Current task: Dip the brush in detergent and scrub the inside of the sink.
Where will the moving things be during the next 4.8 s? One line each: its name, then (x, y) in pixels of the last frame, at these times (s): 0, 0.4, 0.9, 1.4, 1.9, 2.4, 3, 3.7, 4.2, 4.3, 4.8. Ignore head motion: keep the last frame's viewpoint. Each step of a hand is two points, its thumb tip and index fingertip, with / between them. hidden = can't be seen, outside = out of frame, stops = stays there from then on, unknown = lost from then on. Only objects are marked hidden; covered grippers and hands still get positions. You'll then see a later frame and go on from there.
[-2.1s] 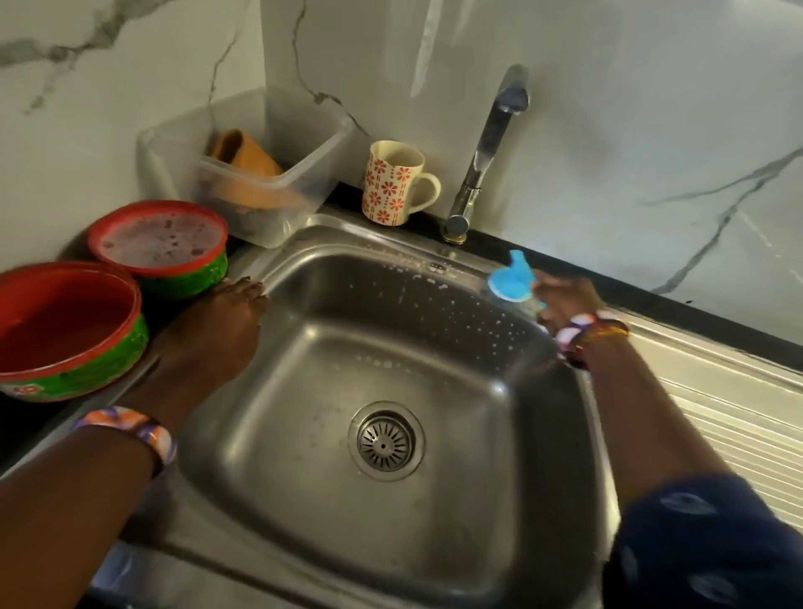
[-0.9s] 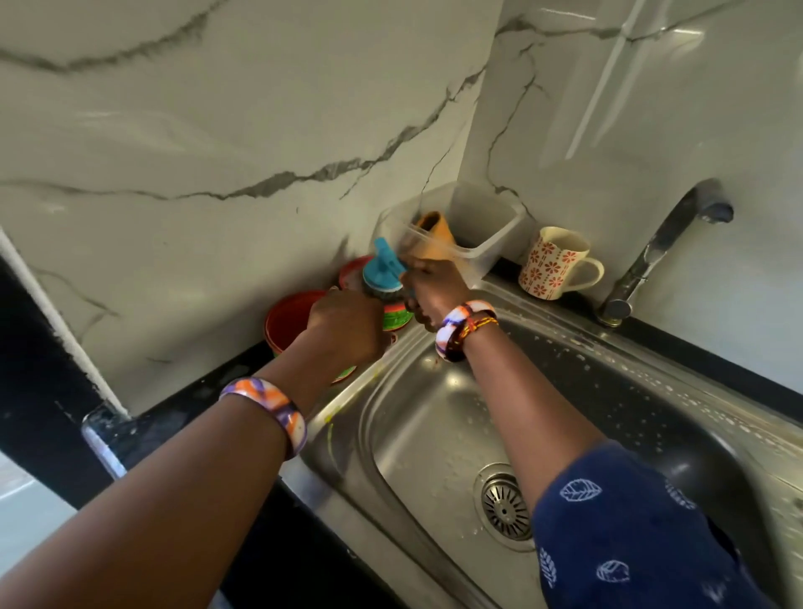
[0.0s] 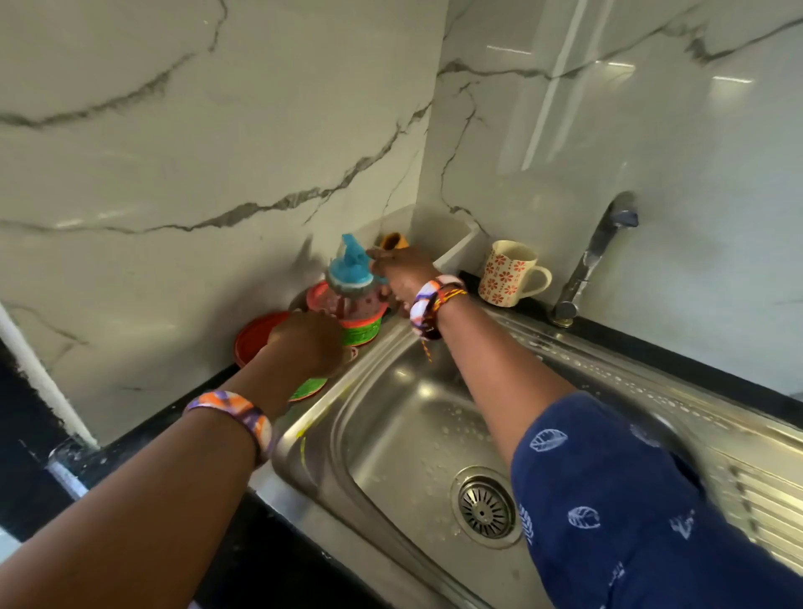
blue dish brush: (354, 267) (549, 258) (744, 421) outside outside outside outside outside outside outside outside
left hand: (354, 348)/(331, 328) (528, 359)/(516, 330) (705, 532)/(704, 472) (742, 552)/(707, 506) (750, 547)/(718, 513) (741, 548)/(710, 503) (747, 545)/(731, 462) (743, 549)/(730, 462) (747, 548)/(703, 492) (747, 546)/(706, 498) (742, 545)/(722, 470)
right hand: (374, 268)/(369, 262) (592, 285)/(581, 258) (775, 439)/(754, 426) outside outside outside outside outside outside outside outside

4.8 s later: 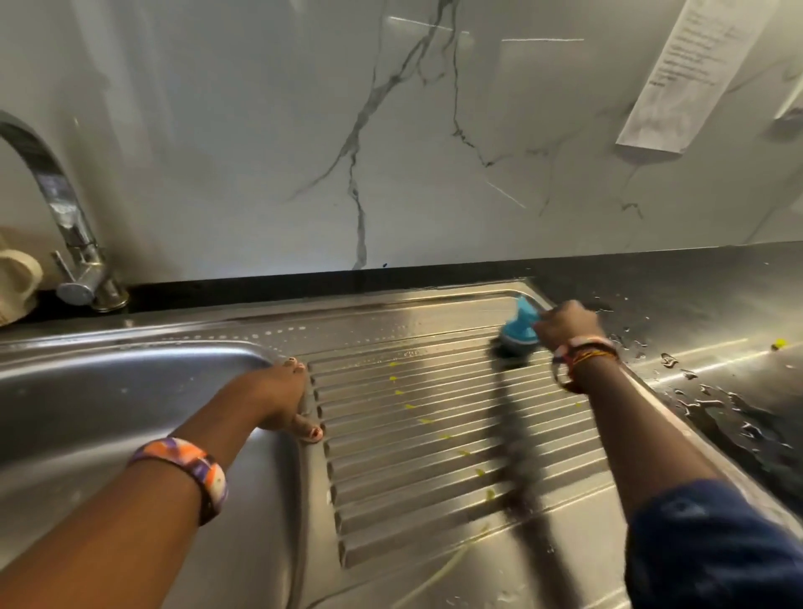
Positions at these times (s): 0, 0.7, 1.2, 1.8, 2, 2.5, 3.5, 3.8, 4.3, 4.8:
blue dish brush: (523, 326) (542, 326) (336, 361) (461, 318) (327, 299) (518, 287) (474, 277) (519, 269) (520, 274) (533, 290)
left hand: (324, 428)/(308, 367) (324, 423)/(307, 369) (320, 428)/(299, 405) (319, 420)/(299, 377) (298, 373)/(274, 341) (254, 339)/(253, 299) (374, 311)/(369, 288) (374, 314)/(371, 290) (381, 313)/(367, 310) (380, 313)/(366, 307)
right hand: (523, 321)/(532, 322) (559, 321)/(565, 322) (373, 350)/(367, 335) (455, 319)/(460, 321) (342, 307)/(336, 288) (528, 288)/(531, 289) (490, 277)/(487, 273) (531, 269)/(537, 267) (536, 269)/(534, 263) (549, 282)/(556, 292)

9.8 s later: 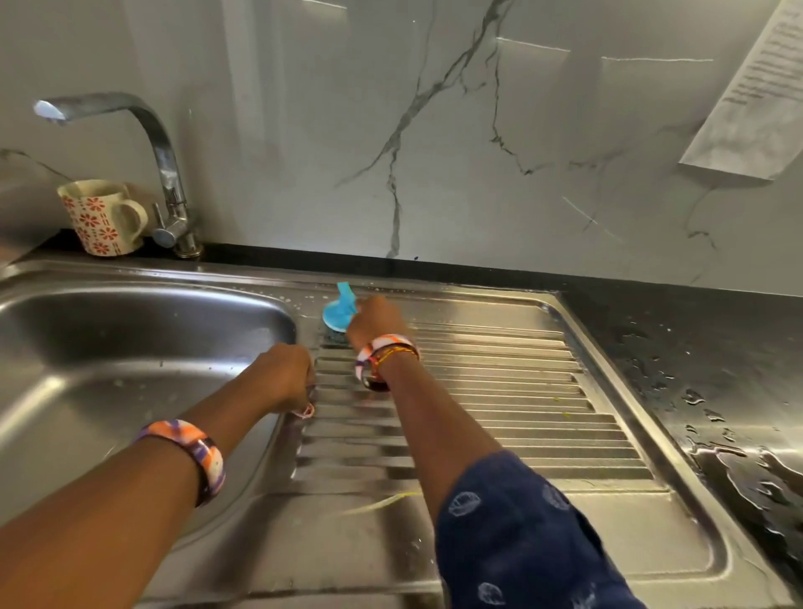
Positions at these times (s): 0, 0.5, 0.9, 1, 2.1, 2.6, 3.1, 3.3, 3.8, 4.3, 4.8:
blue dish brush: (343, 311) (522, 323) (365, 307) (434, 312) (531, 351) (464, 354) (340, 344) (400, 349) (476, 346) (555, 348) (333, 318)
right hand: (364, 314)/(366, 309) (531, 323)/(542, 321) (381, 310)/(381, 303) (468, 317)/(468, 313) (541, 351)/(554, 348) (493, 354)/(496, 347) (353, 349)/(359, 340) (417, 345)/(414, 335) (465, 344)/(474, 341) (578, 347)/(585, 352) (362, 320)/(361, 309)

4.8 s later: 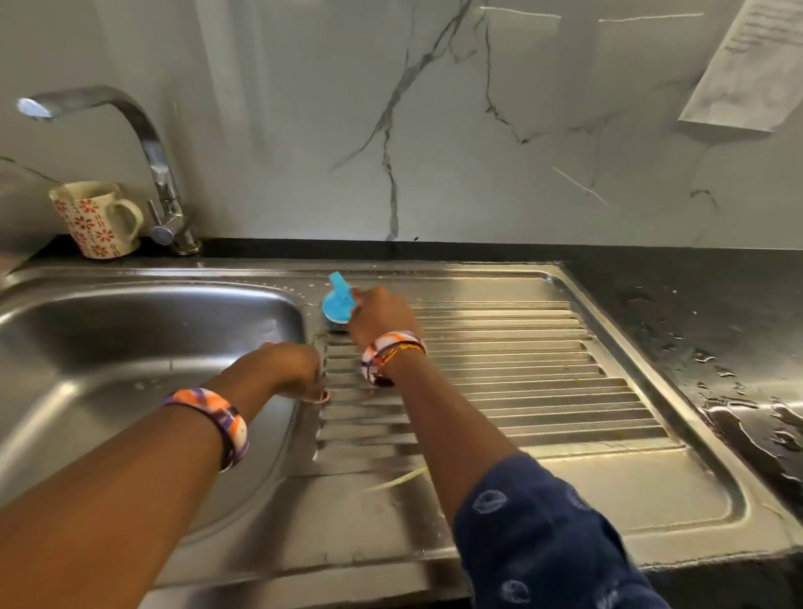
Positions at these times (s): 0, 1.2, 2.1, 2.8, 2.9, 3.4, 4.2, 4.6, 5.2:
blue dish brush: (340, 303) (578, 299) (601, 323) (540, 346) (622, 350) (350, 349) (349, 343) (600, 341) (482, 340)
left hand: (332, 388)/(316, 375) (335, 389)/(320, 371) (334, 387)/(317, 371) (332, 426)/(308, 383) (335, 425)/(308, 382) (341, 421)/(313, 405) (338, 430)/(318, 397) (338, 433)/(312, 398) (335, 431)/(304, 407)
right hand: (369, 302)/(366, 292) (578, 293)/(594, 295) (616, 319)/(619, 320) (579, 340)/(584, 343) (643, 344)/(656, 354) (387, 343)/(384, 336) (389, 338)/(383, 329) (611, 340)/(611, 332) (525, 338)/(521, 332)

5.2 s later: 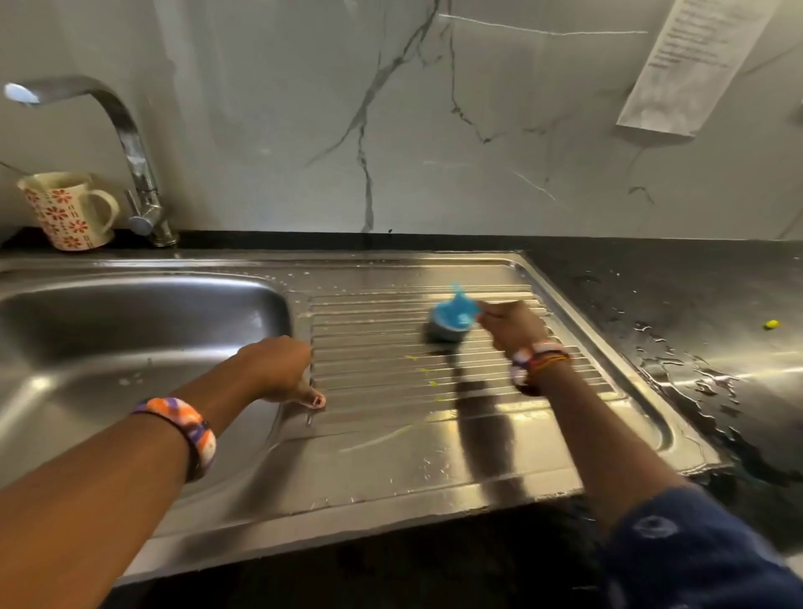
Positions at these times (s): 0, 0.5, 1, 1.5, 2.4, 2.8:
blue dish brush: (455, 315) (380, 320) outside outside outside (152, 229)
left hand: (326, 400)/(294, 382) (306, 396)/(285, 381) outside outside outside (148, 371)/(156, 318)
right hand: (492, 310)/(489, 307) (401, 314)/(396, 307) outside outside outside (207, 245)/(201, 220)

